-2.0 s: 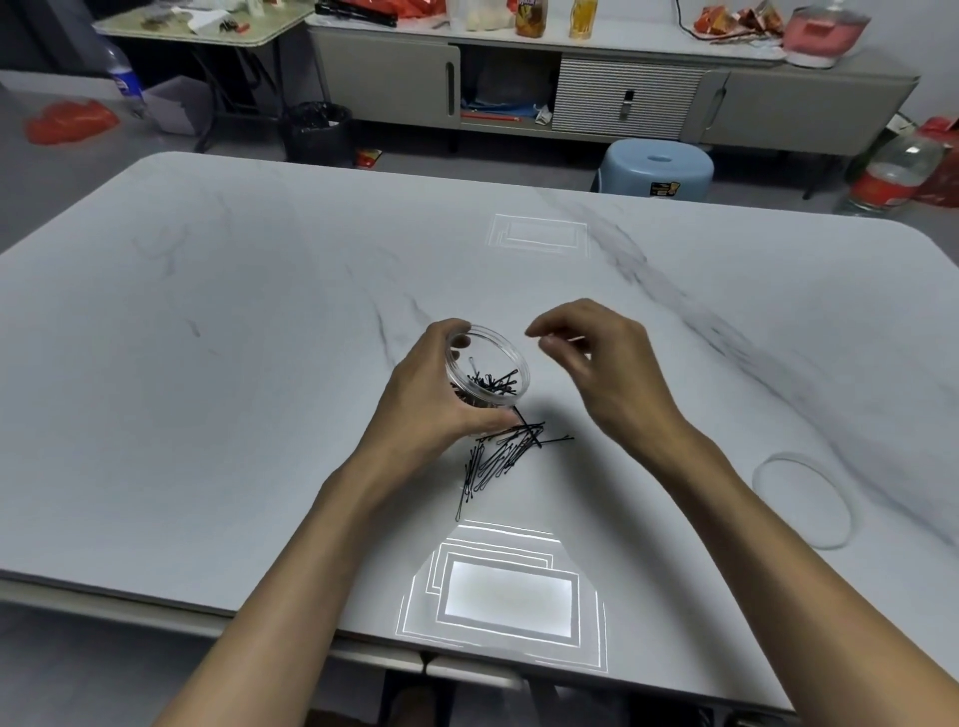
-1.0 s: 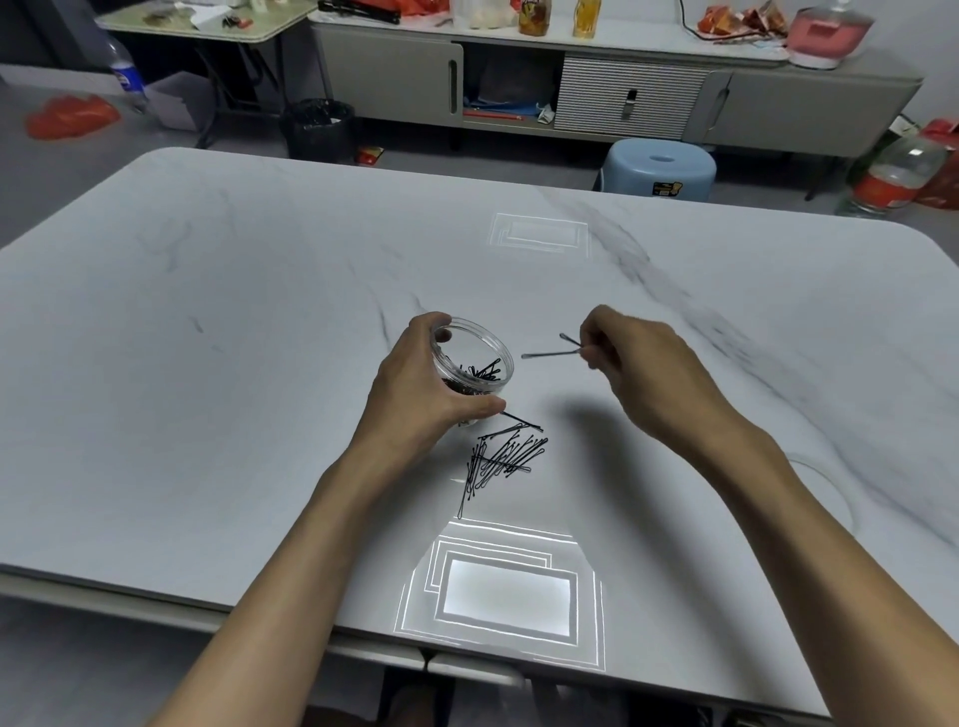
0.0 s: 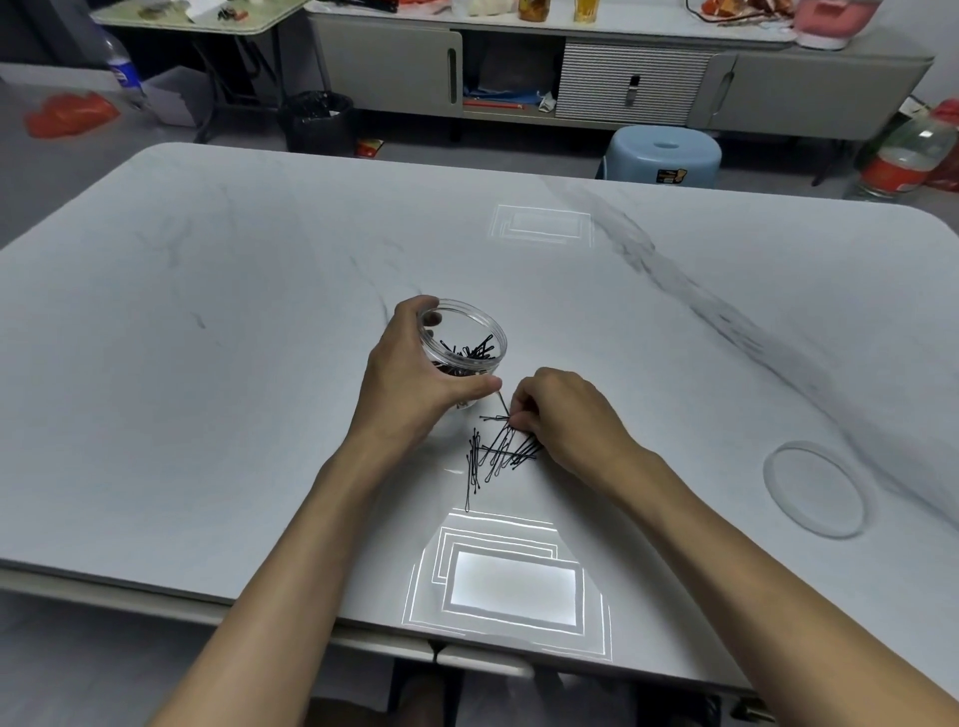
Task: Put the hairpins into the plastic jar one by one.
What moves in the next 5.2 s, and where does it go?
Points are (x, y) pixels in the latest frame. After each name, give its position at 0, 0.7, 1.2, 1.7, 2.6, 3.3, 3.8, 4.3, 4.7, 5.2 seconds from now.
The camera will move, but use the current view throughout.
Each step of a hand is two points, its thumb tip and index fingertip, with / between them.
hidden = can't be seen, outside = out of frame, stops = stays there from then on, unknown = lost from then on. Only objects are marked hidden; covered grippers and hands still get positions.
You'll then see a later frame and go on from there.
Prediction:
clear plastic jar: (462, 343) (447, 338) (446, 340) (481, 357) (455, 342) (487, 369) (465, 341) (454, 338) (460, 344) (476, 356)
small bunch of black hairpins: (503, 411) (487, 397) (519, 357) hidden hidden hidden hidden hidden hidden hidden
small bunch of black hairpins: hidden hidden (505, 444) (505, 444) (501, 436) (491, 365) hidden hidden hidden hidden
small bunch of black hairpins: hidden hidden hidden hidden hidden (524, 443) (524, 443) (508, 448) (519, 418) (529, 329)
left hand: (497, 384)/(439, 301) (485, 372)/(424, 297) (483, 376)/(422, 299) (512, 403)/(464, 309) (490, 382)/(432, 298) (519, 417)/(482, 317) (499, 384)/(443, 298) (490, 375)/(429, 295) (495, 381)/(437, 299) (512, 403)/(461, 311)
right hand: (519, 415)/(518, 416) (504, 401)/(508, 404) (536, 368)/(529, 376) (504, 346)/(494, 328) (543, 423)/(529, 429) (513, 356)/(507, 356) (535, 381)/(527, 369) (544, 429)/(528, 433) (545, 404)/(541, 408) (556, 330)/(551, 332)

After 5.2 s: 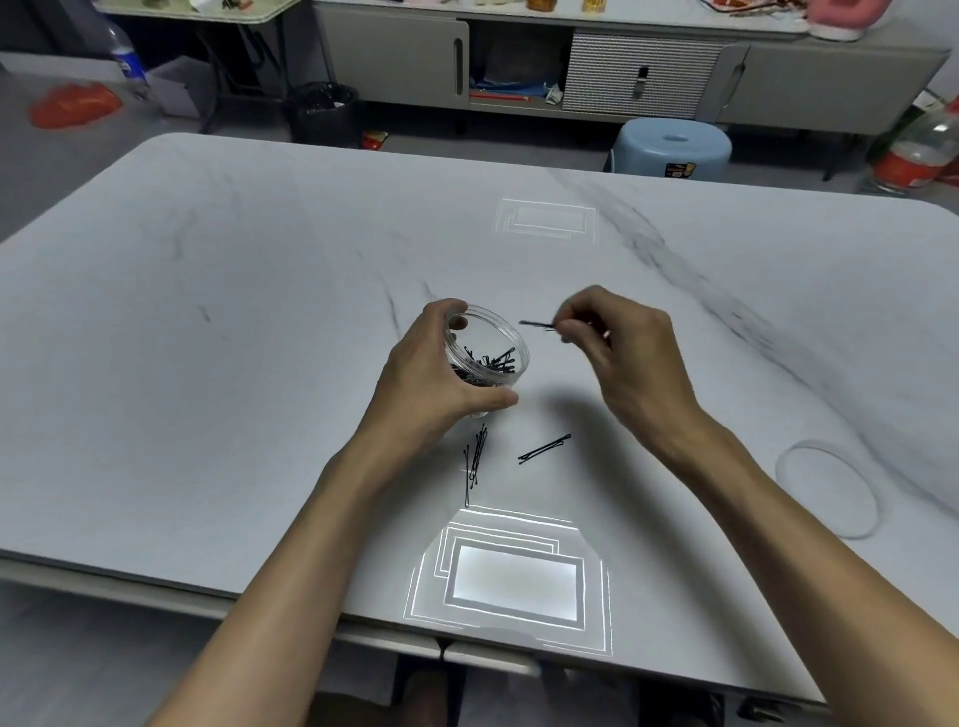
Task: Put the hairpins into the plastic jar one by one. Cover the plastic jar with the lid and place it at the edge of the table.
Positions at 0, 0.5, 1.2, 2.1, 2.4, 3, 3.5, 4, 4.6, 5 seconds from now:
clear plastic jar: (484, 351) (482, 343) (502, 368) (424, 331) (436, 333) (542, 351) (669, 374) (714, 403) (711, 403) (695, 402)
translucent round jar lid: (827, 489) (827, 489) (827, 489) (827, 489) (827, 489) (827, 489) (831, 480) (880, 347) (788, 394) (763, 395)
black hairpin pair: (544, 448) (535, 454) (523, 337) hidden hidden hidden hidden hidden hidden hidden
small bunch of black hairpins: (475, 459) (475, 459) (475, 459) (487, 428) (532, 361) hidden hidden hidden hidden hidden
left hand: (520, 399)/(468, 305) (514, 388)/(461, 299) (528, 422)/(492, 325) (464, 366)/(401, 291) (473, 373)/(414, 293) (578, 407)/(529, 307) (706, 440)/(660, 332) (748, 468)/(706, 356) (751, 464)/(736, 366) (734, 459)/(725, 360)
right hand: (566, 325)/(560, 327) (553, 442)/(545, 431) (540, 343)/(537, 341) (515, 422)/(516, 419) (563, 372)/(555, 375) (594, 336)/(586, 323) (778, 516)/(809, 431) (864, 351)/(862, 308) (769, 439)/(743, 332) (748, 448)/(714, 336)

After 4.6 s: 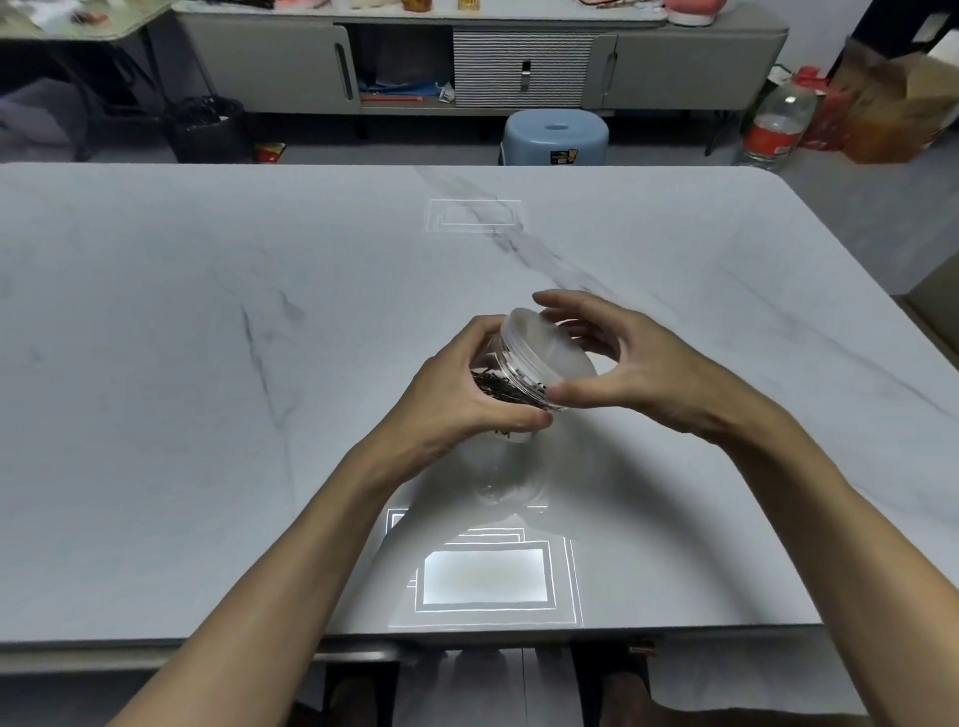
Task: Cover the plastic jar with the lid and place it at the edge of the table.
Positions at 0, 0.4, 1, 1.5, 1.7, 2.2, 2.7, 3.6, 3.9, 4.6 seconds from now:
clear plastic jar: (509, 372) (497, 374) (484, 381) (491, 378) (493, 380) (488, 380) (485, 378) (482, 370) (487, 376) (529, 385)
translucent round jar lid: (550, 354) (534, 358) (521, 369) (523, 364) (521, 366) (518, 369) (510, 367) (510, 358) (504, 358) (539, 371)
left hand: (543, 423)/(532, 334) (530, 421)/(524, 331) (516, 424)/(512, 338) (528, 427)/(517, 329) (530, 425)/(517, 330) (522, 429)/(507, 340) (523, 424)/(501, 335) (524, 418)/(500, 325) (519, 431)/(503, 336) (563, 441)/(538, 349)
right hand: (547, 397)/(533, 303) (538, 409)/(510, 309) (549, 424)/(486, 326) (496, 376)/(516, 330) (488, 356)/(517, 334) (514, 434)/(481, 332) (490, 386)/(492, 317) (485, 345)/(498, 302) (481, 396)/(485, 316) (507, 407)/(542, 328)

